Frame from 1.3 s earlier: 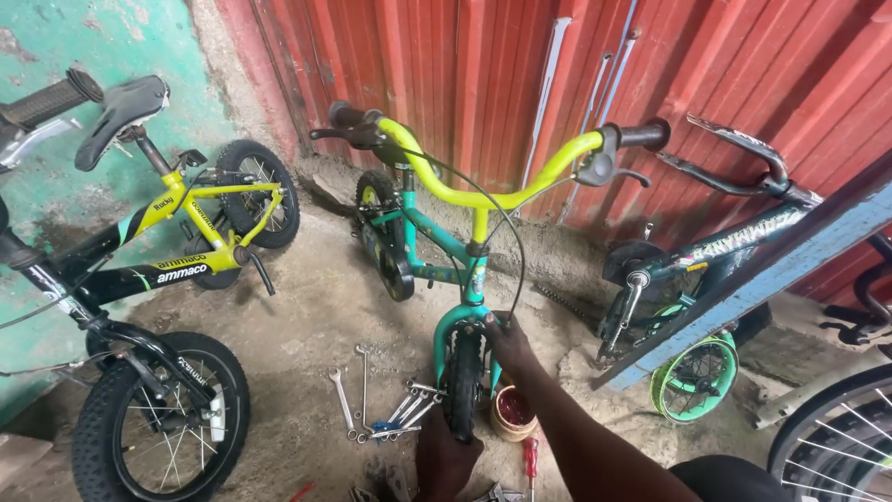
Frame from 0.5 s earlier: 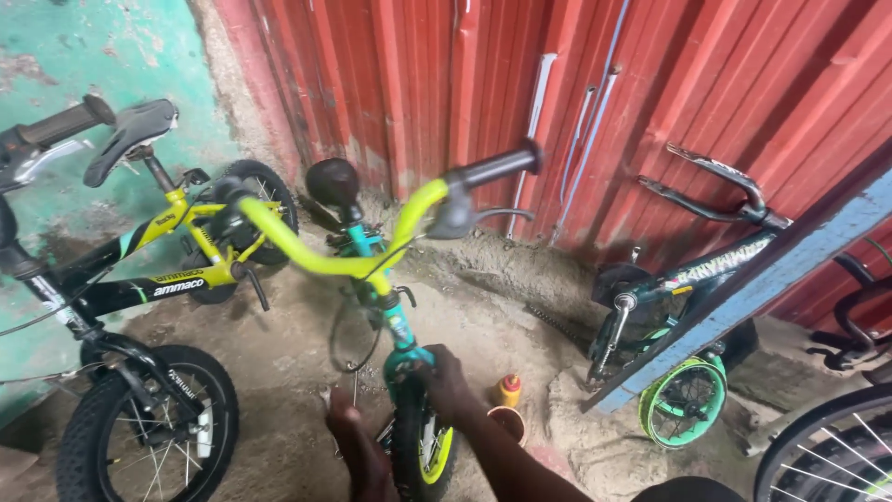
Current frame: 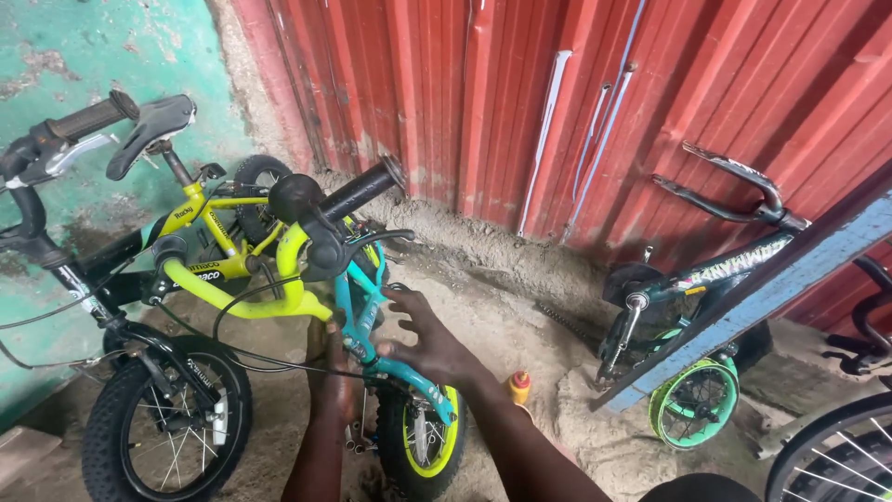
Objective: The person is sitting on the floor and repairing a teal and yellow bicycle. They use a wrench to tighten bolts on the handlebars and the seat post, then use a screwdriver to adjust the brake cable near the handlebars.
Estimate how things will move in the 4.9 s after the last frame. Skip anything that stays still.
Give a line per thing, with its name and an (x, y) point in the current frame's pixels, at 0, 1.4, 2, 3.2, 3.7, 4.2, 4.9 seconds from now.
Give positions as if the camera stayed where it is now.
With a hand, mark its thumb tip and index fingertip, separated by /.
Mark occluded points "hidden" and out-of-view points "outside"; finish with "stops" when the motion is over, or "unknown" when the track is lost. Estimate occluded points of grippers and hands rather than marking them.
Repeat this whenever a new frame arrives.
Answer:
teal and yellow child's bicycle: (348, 318) (414, 316) (385, 333) (351, 338) (360, 330) (369, 338) (370, 336)
left hand: (331, 328)/(333, 306) (445, 371)/(424, 355) (411, 384)/(383, 373) (395, 416)/(356, 395) (391, 366)/(376, 361) (397, 368)/(377, 354) (399, 367)/(382, 358)
right hand: (377, 351)/(382, 291) (448, 351)/(435, 359) (416, 355)/(400, 365) (388, 368)/(376, 369) (392, 368)/(382, 373) (412, 350)/(398, 385) (419, 348)/(397, 380)

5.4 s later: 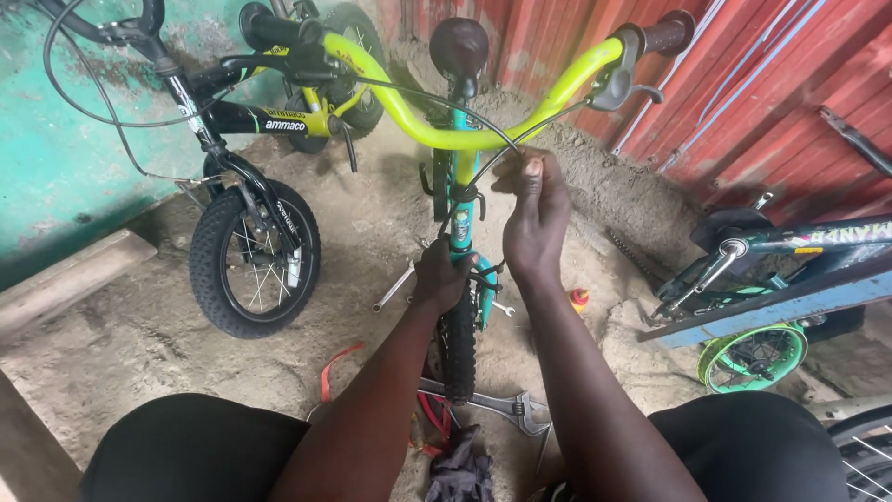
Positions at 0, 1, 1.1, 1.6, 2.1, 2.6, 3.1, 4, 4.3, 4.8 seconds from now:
teal and yellow child's bicycle: (461, 223) (459, 222) (455, 222) (465, 223) (474, 211) (453, 218) (446, 215) (448, 215) (452, 214) (441, 213)
left hand: (478, 257)/(453, 242) (475, 255)/(452, 241) (473, 255)/(452, 243) (469, 267)/(447, 252) (454, 282)/(441, 278) (461, 255)/(448, 241) (463, 255)/(453, 243) (479, 276)/(470, 252) (478, 269)/(474, 259) (459, 247)/(427, 245)
right hand: (541, 159)/(505, 156) (656, 226)/(610, 209) (624, 224)/(578, 210) (486, 255)/(481, 252) (484, 271)/(492, 272) (478, 283)/(478, 278) (486, 291)/(482, 283) (525, 271)/(520, 266) (504, 263)/(497, 258) (494, 264)/(486, 265)

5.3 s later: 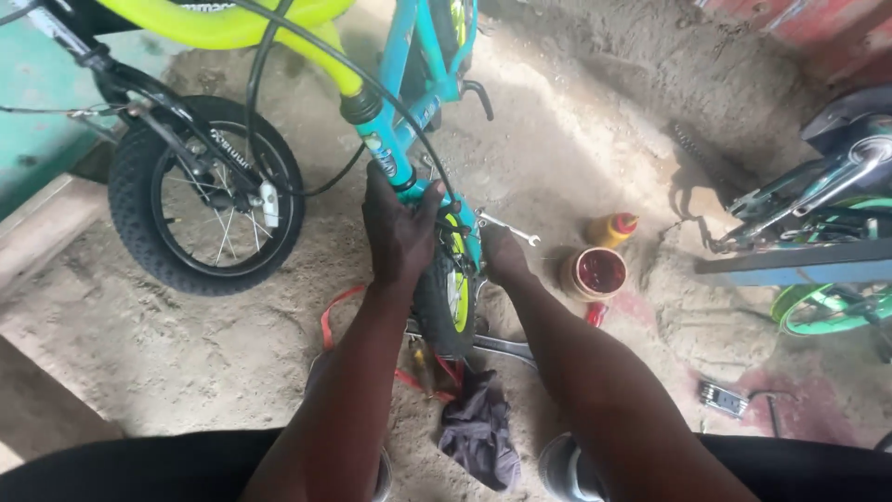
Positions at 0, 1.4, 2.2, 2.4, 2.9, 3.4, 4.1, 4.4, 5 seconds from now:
teal and yellow child's bicycle: (386, 146) (377, 160) (371, 164) (374, 161) (437, 144) (438, 148) (460, 146) stops
silver combination wrench: hidden (508, 252) (563, 59) (557, 41) (523, 224) (535, 260) (537, 251) stops
left hand: (449, 177)/(408, 164) (426, 182)/(403, 169) (427, 187)/(399, 168) (420, 196)/(399, 168) (478, 176)/(445, 153) (479, 185)/(442, 150) (493, 181)/(469, 172) (489, 183)/(465, 172) (491, 186)/(464, 163)
right hand: (486, 269)/(480, 234) (516, 248)/(521, 252) (530, 111)/(540, 118) (528, 108)/(537, 87) (506, 253)/(506, 254) (543, 260)/(530, 252) (539, 247)/(545, 270) (526, 248)/(553, 257) (527, 249)/(554, 260)

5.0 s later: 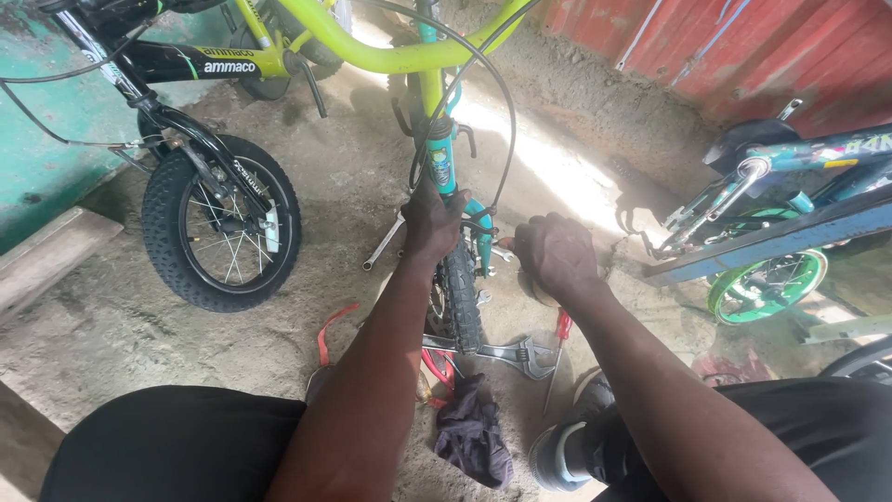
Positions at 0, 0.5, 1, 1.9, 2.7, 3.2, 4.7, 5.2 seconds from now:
teal and yellow child's bicycle: (440, 163) (449, 163) (454, 157) (450, 157) (459, 155) (462, 155) (494, 156) (481, 140)
silver combination wrench: (507, 243) (543, 225) (531, 227) outside outside outside outside outside
left hand: (469, 192)/(446, 175) (474, 197)/(440, 176) (498, 215)/(453, 193) (500, 241)/(465, 200) outside (283, 10)/outside outside (255, 1)/outside
right hand: (501, 239)/(523, 251) (512, 234)/(524, 243) (503, 228)/(518, 243) (603, 29)/outside (613, 7)/outside (617, 5)/outside outside outside

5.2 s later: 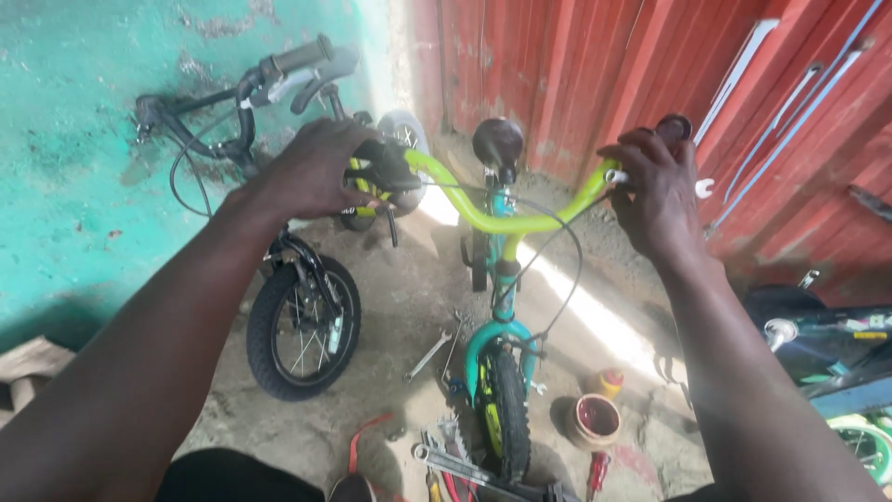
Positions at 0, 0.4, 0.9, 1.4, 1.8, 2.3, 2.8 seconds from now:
teal and yellow child's bicycle: (505, 293) (506, 301) (510, 302) (512, 302) (512, 300) (506, 300) (531, 301)
silver combination wrench: (648, 180) (624, 203) (624, 201) (613, 204) (622, 193) (598, 223) (593, 244)
left hand: (376, 209)/(372, 144) (379, 202)/(391, 155) (382, 202)/(394, 156) (369, 197)/(377, 175) (376, 188)/(389, 166) (442, 239)/(422, 168) (458, 306)/(453, 283)
right hand: (618, 194)/(603, 156) (612, 212)/(601, 174) (613, 213)/(605, 180) (605, 217)/(592, 172) (596, 185)/(592, 167) (542, 245)/(525, 239) (581, 255)/(570, 229)

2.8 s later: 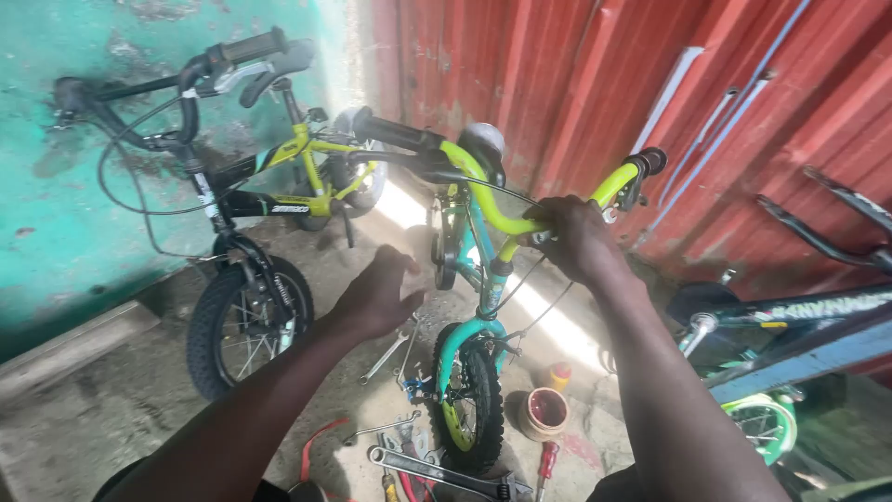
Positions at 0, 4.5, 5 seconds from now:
teal and yellow child's bicycle: (492, 290) (606, 311) (608, 313)
left hand: (419, 295)/(414, 272) (550, 346)/(546, 333) (558, 356)/(550, 340)

